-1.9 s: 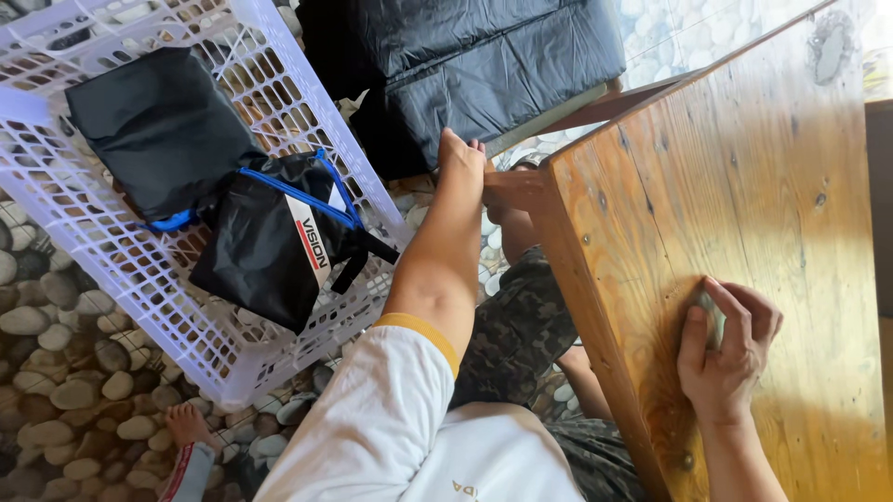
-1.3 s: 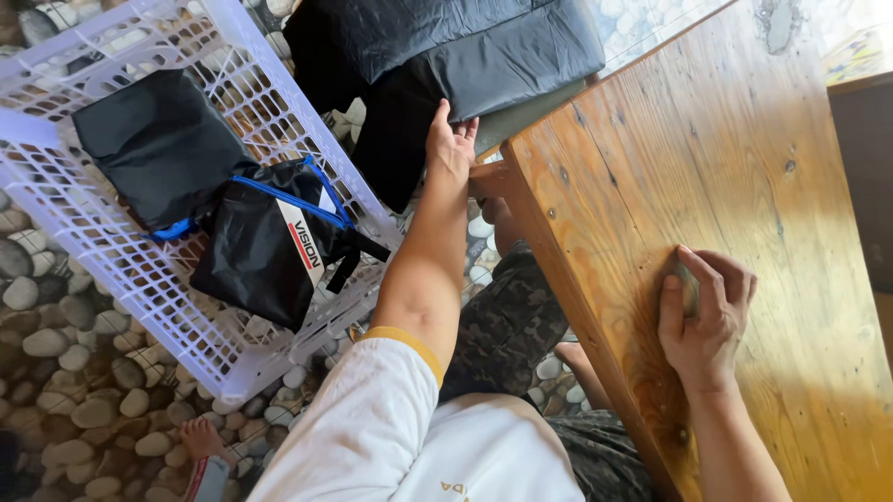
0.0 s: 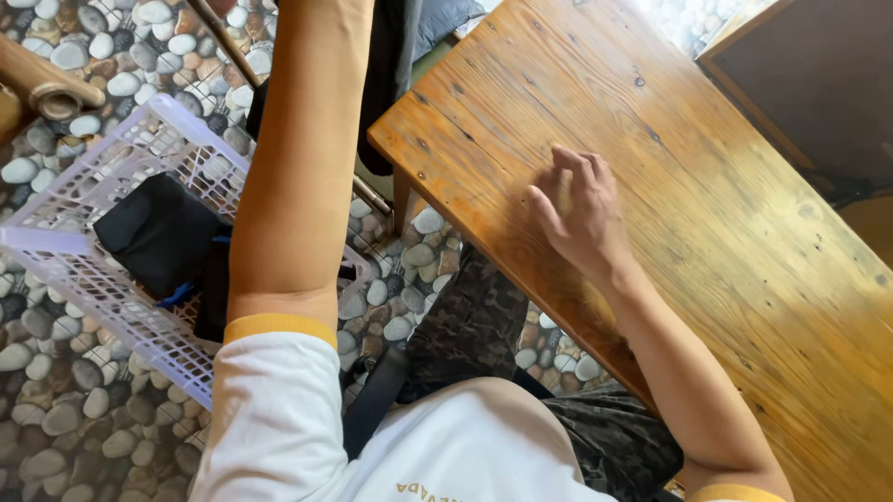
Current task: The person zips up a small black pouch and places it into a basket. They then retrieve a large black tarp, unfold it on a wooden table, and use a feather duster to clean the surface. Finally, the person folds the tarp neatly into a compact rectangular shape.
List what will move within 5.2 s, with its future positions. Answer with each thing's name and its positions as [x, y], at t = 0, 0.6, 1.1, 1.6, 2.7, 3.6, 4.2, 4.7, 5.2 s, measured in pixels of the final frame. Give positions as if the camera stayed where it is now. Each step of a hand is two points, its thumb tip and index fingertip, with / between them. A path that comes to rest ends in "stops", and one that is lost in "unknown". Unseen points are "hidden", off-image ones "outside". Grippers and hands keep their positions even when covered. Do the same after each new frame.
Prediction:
black tarp: hidden [610, 28] [773, 195] [747, 238] [734, 248] [737, 245] [715, 238] [699, 233] [731, 251]
feather duster with orange handle: hidden hidden outside outside outside [776, 266] outside outside outside
right hand: [529, 194]/[551, 152] [597, 6]/[595, 16] [845, 373]/outside [752, 279]/[794, 246] outside [678, 359]/[658, 319] [809, 484]/[820, 457] outside [810, 434]/[805, 408]

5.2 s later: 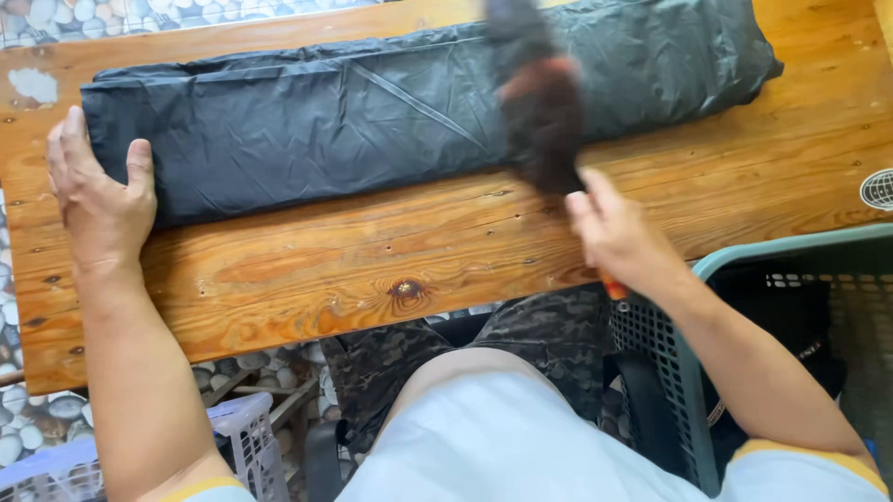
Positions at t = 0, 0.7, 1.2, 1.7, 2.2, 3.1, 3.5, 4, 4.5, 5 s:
black tarp: [426, 109] [402, 111] [403, 114] [417, 138] [397, 172] [433, 180] [424, 180] [431, 172] [437, 170] [413, 174]
feather duster with orange handle: [541, 119] [710, 122] [737, 107] [821, 136] [696, 159] [755, 206] [521, 220] [684, 176] [694, 172] [758, 146]
left hand: [140, 144]/[74, 109] [353, 88]/[336, 56] [357, 87]/[342, 58] [387, 229]/[408, 226] [336, 308]/[351, 272] [278, 331]/[306, 283] [316, 335]/[285, 270] [314, 160]/[292, 110] [313, 107]/[309, 93] [360, 289]/[349, 269]
right hand: [576, 204]/[572, 176] [688, 217]/[693, 213] [708, 211]/[716, 206] [778, 244]/[800, 228] [671, 296]/[675, 286] [690, 299]/[703, 284] [603, 328]/[597, 286] [666, 287]/[662, 283] [674, 283]/[672, 281] [684, 285]/[690, 270]

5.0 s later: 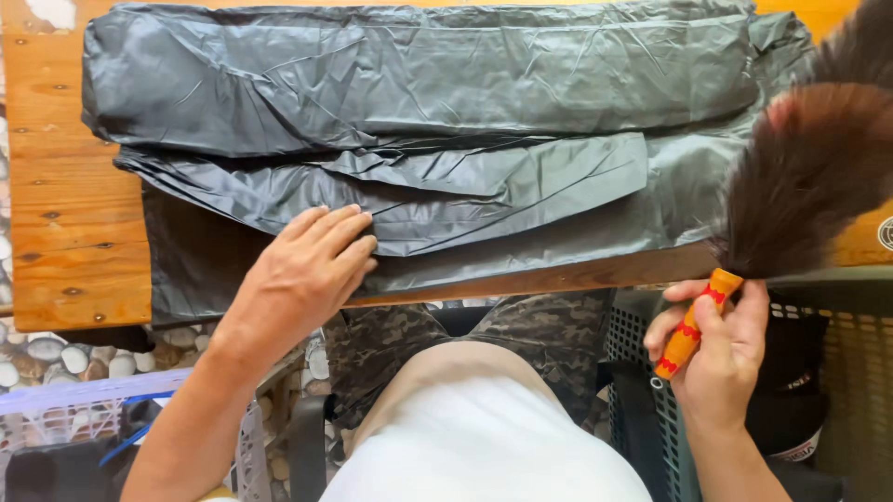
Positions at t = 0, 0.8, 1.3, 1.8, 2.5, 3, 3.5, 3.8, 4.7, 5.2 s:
black tarp: [446, 151] [436, 150] [454, 147] [468, 148] [465, 142] [473, 142] [473, 146] [445, 148] [465, 140] [452, 150]
feather duster with orange handle: [806, 167] [533, 156] [722, 166] [694, 159] [768, 167] [775, 173] [850, 186] [855, 176] [262, 256] [780, 173]
left hand: [377, 262]/[368, 240] [336, 283]/[331, 242] [335, 282]/[333, 239] [345, 274]/[313, 220] [426, 60]/[413, 21] [423, 33]/[420, 21] [441, 140]/[445, 144] [462, 254]/[439, 190] [448, 256]/[434, 204] [455, 260]/[439, 208]
right hand: [703, 300]/[710, 286] [519, 318]/[530, 259] [667, 281]/[669, 264] [670, 293]/[683, 256] [700, 291]/[702, 265] [703, 292]/[708, 267] [738, 306]/[762, 279] [742, 333]/[777, 283] [427, 366]/[403, 299] [657, 306]/[687, 267]

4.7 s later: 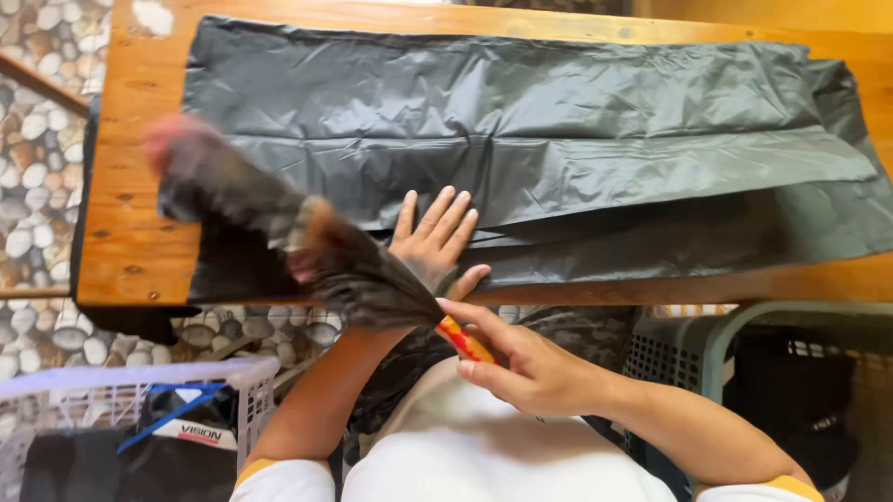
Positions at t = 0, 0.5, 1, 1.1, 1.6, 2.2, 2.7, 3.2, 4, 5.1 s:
black tarp: [509, 156] [498, 164] [513, 160] [511, 161] [533, 162] [502, 162] [522, 160] [501, 172] stops
feather duster with orange handle: [321, 248] [813, 202] outside [879, 202] [832, 193] [730, 164] [479, 154] [742, 161] [834, 205] [697, 187]
left hand: [485, 265]/[475, 214] [494, 267]/[482, 217] [461, 239]/[471, 211] [432, 203]/[450, 192] [451, 171]/[469, 167] [469, 301]/[451, 236] [460, 291]/[440, 256] [468, 293]/[453, 240] [431, 249]/[438, 222] [398, 172]/[387, 121]
right hand: [468, 364]/[445, 300] [689, 324]/[719, 289] [756, 322]/[784, 298] [760, 332]/[792, 299] [729, 332]/[757, 298] [654, 309]/[672, 276] [464, 319]/[467, 258] [701, 281]/[712, 251] [744, 305]/[755, 286] [638, 336]/[661, 294]

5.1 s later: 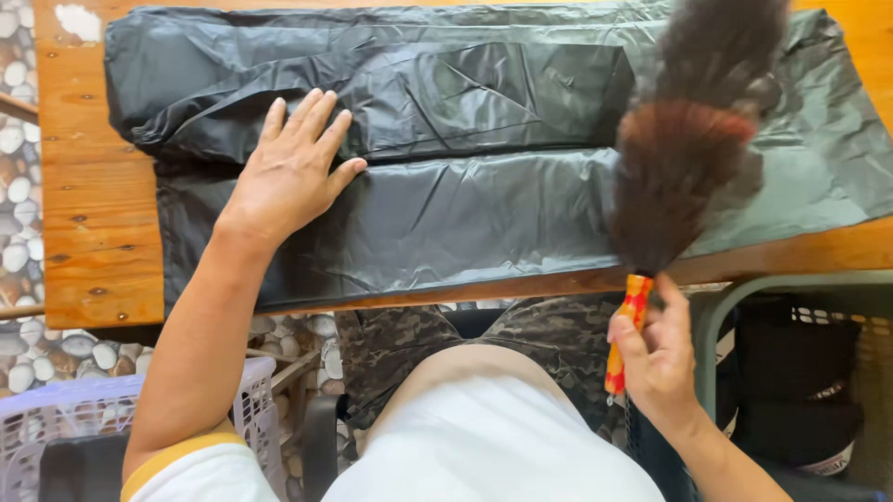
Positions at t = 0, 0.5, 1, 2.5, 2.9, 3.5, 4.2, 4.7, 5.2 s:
black tarp: [474, 153] [500, 154] hidden hidden hidden [483, 142] [482, 141] [467, 73] [452, 76]
feather duster with orange handle: [681, 160] [456, 165] [840, 194] [653, 232] [403, 249] [745, 271] outside [732, 120] [806, 128]
left hand: [361, 167]/[345, 112] [251, 157]/[223, 103] unknown
right hand: [623, 323]/[648, 277] [482, 335]/[479, 271] [725, 304]/[753, 278] [652, 370]/[666, 323] [492, 385]/[473, 321] [859, 434]/[844, 368] outside/[850, 335] [677, 311]/[712, 248] [754, 262]/[783, 226]

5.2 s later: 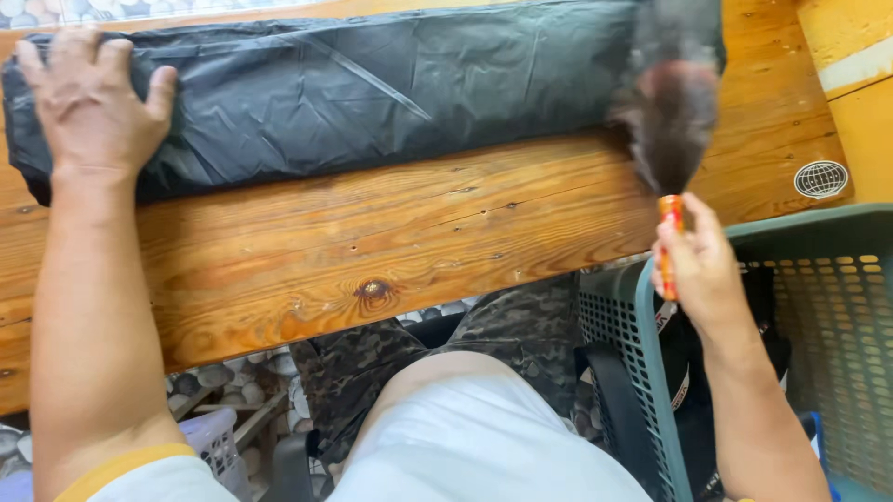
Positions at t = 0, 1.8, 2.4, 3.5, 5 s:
black tarp: [370, 95] [384, 108] [407, 117] [398, 114] [419, 148]
feather duster with orange handle: [674, 105] [763, 51] [763, 51] [763, 51] hidden
left hand: [176, 74]/[126, 54] [24, 73]/[17, 106] [23, 93]/outside [218, 112]/[176, 68] [146, 141]/[119, 102]
right hand: [663, 228]/[682, 193] [718, 56]/[760, 40] [715, 52]/[776, 27] [604, 71]/[617, 37] [284, 177]/[279, 121]

